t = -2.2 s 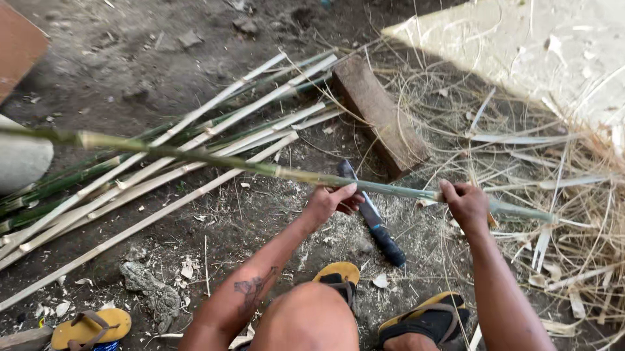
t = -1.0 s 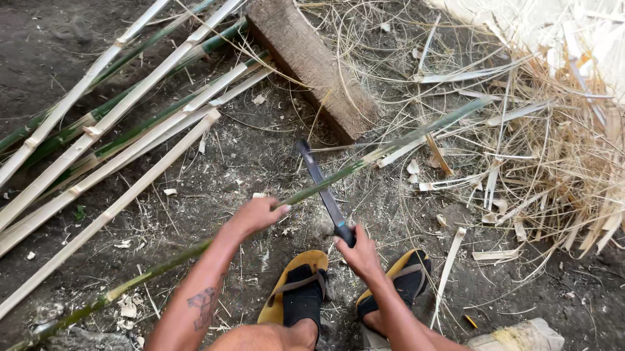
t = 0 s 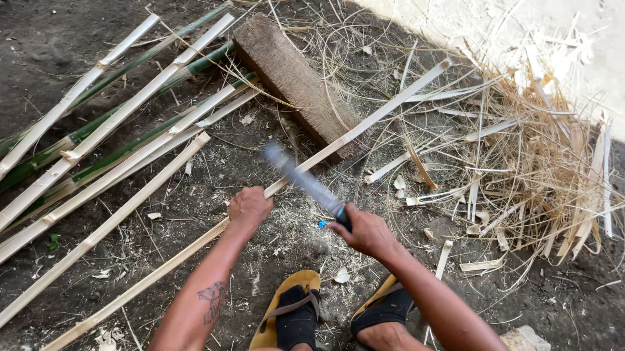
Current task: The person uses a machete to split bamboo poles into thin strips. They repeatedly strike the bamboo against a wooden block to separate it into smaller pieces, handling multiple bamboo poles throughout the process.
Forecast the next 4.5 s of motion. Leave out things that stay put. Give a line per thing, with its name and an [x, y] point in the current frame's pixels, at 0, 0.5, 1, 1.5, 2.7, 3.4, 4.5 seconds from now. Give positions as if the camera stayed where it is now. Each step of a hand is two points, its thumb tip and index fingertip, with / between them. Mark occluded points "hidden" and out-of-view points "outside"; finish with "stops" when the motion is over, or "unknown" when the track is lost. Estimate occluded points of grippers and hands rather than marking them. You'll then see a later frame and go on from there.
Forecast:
machete with black handle: [312, 187] [340, 158] [356, 142] [366, 126] [319, 191] [431, 140] [361, 169]
narrow olive-green bamboo strip: [229, 222] [229, 222] [214, 229] [199, 233] [210, 247] [183, 252] [197, 247]
left hand: [268, 196]/[263, 204] [256, 210]/[248, 214] [238, 213]/[235, 210] [218, 226]/[213, 224] [244, 212]/[245, 213] [220, 222]/[214, 223] [231, 224]/[223, 213]
right hand: [336, 222]/[354, 219] [348, 207]/[365, 205] [362, 188]/[378, 188] [377, 174]/[389, 177] [358, 208]/[369, 200] [411, 165]/[414, 177] [372, 215]/[387, 200]

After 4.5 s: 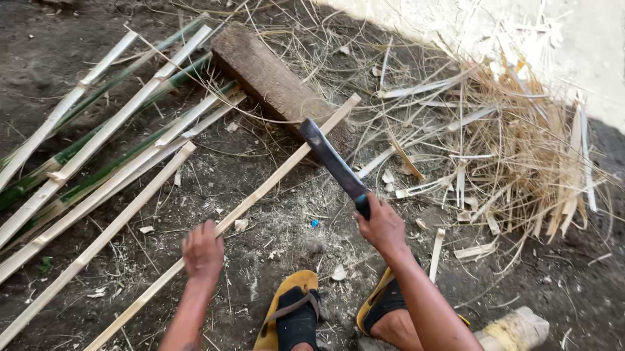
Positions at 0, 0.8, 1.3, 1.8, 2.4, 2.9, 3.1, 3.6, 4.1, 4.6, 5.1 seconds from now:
machete with black handle: [340, 171] [296, 204] [350, 140] [395, 108] [284, 199] [303, 202] [368, 113] [377, 131] [291, 190] [288, 215] [333, 146]
narrow olive-green bamboo strip: [186, 261] [220, 239] [205, 256] [187, 275] [204, 252] [205, 256] [204, 263] [188, 276] [219, 236] [218, 242] [190, 262]
left hand: [219, 235]/[210, 224] [259, 203]/[258, 216] [230, 231]/[225, 246] [210, 256]/[204, 264] [250, 212]/[243, 231] [234, 233]/[224, 246] [225, 244]/[219, 261] [221, 247]/[214, 259] [252, 209]/[249, 220] [245, 220]/[245, 233] [223, 233]/[219, 254]
right hand: [358, 214]/[372, 198] [328, 225]/[343, 214] [357, 179]/[374, 173] [399, 149]/[411, 157] [316, 229]/[331, 224] [347, 220]/[356, 212] [382, 158]/[398, 157] [394, 168]/[410, 171] [315, 232]/[331, 225] [326, 225]/[342, 217] [365, 186]/[375, 179]

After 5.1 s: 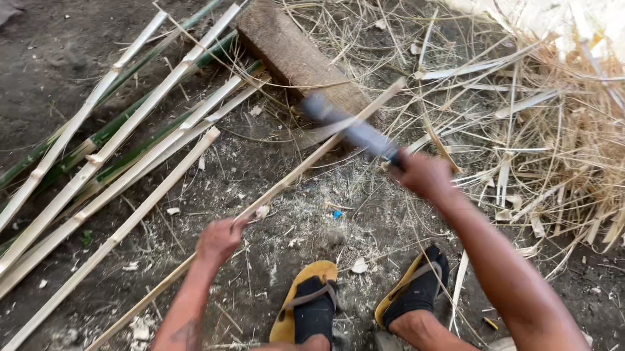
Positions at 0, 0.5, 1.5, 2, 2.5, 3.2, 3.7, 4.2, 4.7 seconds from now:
machete with black handle: [359, 135] [402, 95] [313, 182] [305, 196] [326, 195] [399, 114] [298, 136] [284, 166] [279, 168]
narrow olive-green bamboo strip: [215, 242] [198, 251] [237, 221] [226, 231] [218, 239] [201, 233] [54, 322] [131, 256] [131, 256]
wide bamboo strip with green back: [132, 122] [132, 122] [132, 122] [132, 122] [132, 122] [132, 122] [132, 122] [132, 122] [19, 173]
left hand: [247, 216]/[242, 236] [233, 224]/[230, 238] [272, 190]/[271, 203] [255, 206]/[248, 217] [240, 222]/[234, 228] [322, 155]/[310, 149] [167, 223]/[163, 230] [167, 184]/[157, 169] [137, 142]/[131, 136]
right hand: [390, 177]/[402, 171] [417, 148]/[429, 146] [343, 219]/[358, 213] [353, 218]/[362, 212] [372, 214]/[384, 210] [420, 167]/[438, 166] [323, 176]/[338, 172] [300, 191]/[306, 184] [293, 193]/[296, 192]

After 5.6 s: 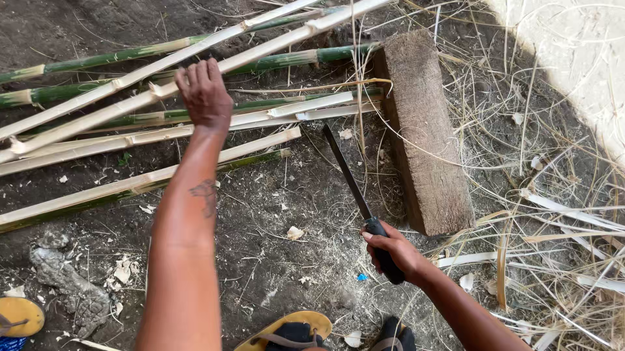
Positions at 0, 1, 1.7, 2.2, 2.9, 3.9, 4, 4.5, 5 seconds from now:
machete with black handle: [361, 203] [463, 278] [471, 284] [465, 251] [470, 251] [460, 233] [395, 251] [404, 251] [488, 221]
wide bamboo strip with green back: [200, 76] [456, 288] [520, 289] outside outside outside outside outside [624, 329]
left hand: [214, 68]/[212, 61] [265, 221]/[266, 206] [313, 217]/[307, 209] [372, 230]/[376, 193] [355, 237]/[338, 213] [324, 255]/[314, 245] [326, 254]/[317, 244] [309, 245]/[302, 242] [274, 261]/[264, 251]
right hand: [365, 236]/[367, 235] [446, 318]/[444, 303] [446, 319]/[444, 314] [439, 308]/[458, 307] [479, 319]/[498, 300] [450, 289]/[459, 295] [418, 305]/[435, 300] [445, 299]/[451, 292] [474, 279]/[489, 279]

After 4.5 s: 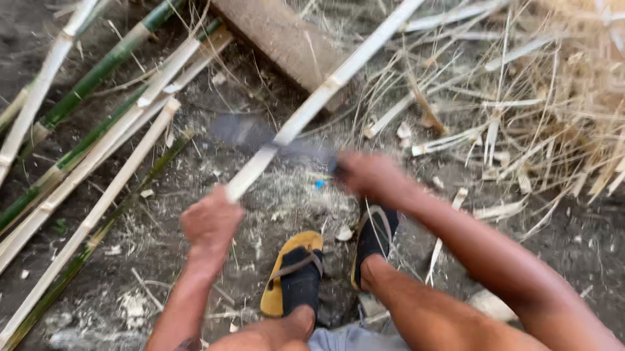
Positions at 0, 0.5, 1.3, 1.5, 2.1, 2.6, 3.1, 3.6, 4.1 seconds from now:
machete with black handle: [288, 150] [346, 86] [340, 95] [291, 152] [321, 126] [341, 72] [369, 70] [302, 133] [357, 100]
wide bamboo strip with green back: [361, 55] [334, 76] [316, 102] [327, 94] [296, 128] [268, 130] [253, 154] [273, 148] [257, 165]
left hand: [228, 199]/[221, 200] [204, 228]/[192, 226] [228, 195]/[219, 194] [228, 192]/[218, 194] [241, 180]/[230, 187] [219, 195]/[209, 201] [197, 207]/[187, 215] [269, 161]/[260, 164] [268, 164]/[262, 161]
right hand: [337, 165]/[347, 159] [366, 139]/[379, 132] [365, 139]/[376, 141] [354, 173]/[359, 174] [356, 152]/[366, 147] [357, 122]/[378, 117] [382, 117]/[395, 115] [347, 162]/[358, 154] [371, 157]/[380, 157]

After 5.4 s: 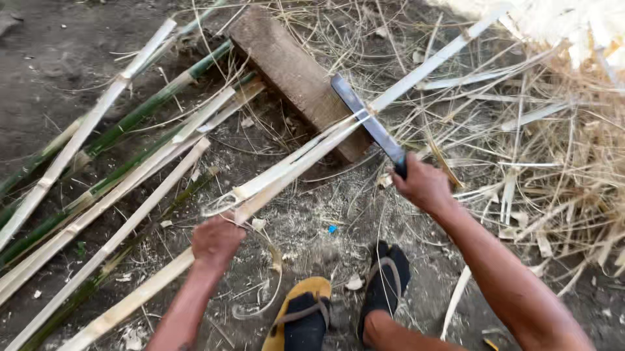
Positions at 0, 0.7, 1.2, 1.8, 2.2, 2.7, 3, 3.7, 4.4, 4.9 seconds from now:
machete with black handle: [372, 127] [374, 106] [315, 162] [306, 184] [387, 113] [332, 160] [352, 133] [306, 180] [381, 124] [378, 126]
wide bamboo strip with green back: [269, 193] [266, 177] [268, 205] [270, 196] [274, 184] [288, 172] [290, 175] [288, 172] [277, 187] [274, 196]
left hand: [226, 222]/[222, 227] [252, 207]/[240, 202] [265, 209]/[265, 212] [239, 213]/[235, 220] [260, 214]/[244, 201] [255, 205]/[247, 203] [255, 206]/[253, 205] [252, 217]/[246, 217] [218, 233]/[211, 235] [225, 229]/[214, 228]
right hand: [385, 162]/[403, 157] [391, 173]/[405, 161] [359, 205]/[362, 198] [372, 195]/[369, 187] [407, 167]/[415, 153] [373, 206]/[371, 192] [386, 185]/[386, 175] [368, 212]/[364, 199] [405, 162]/[411, 154] [407, 169]/[413, 154]

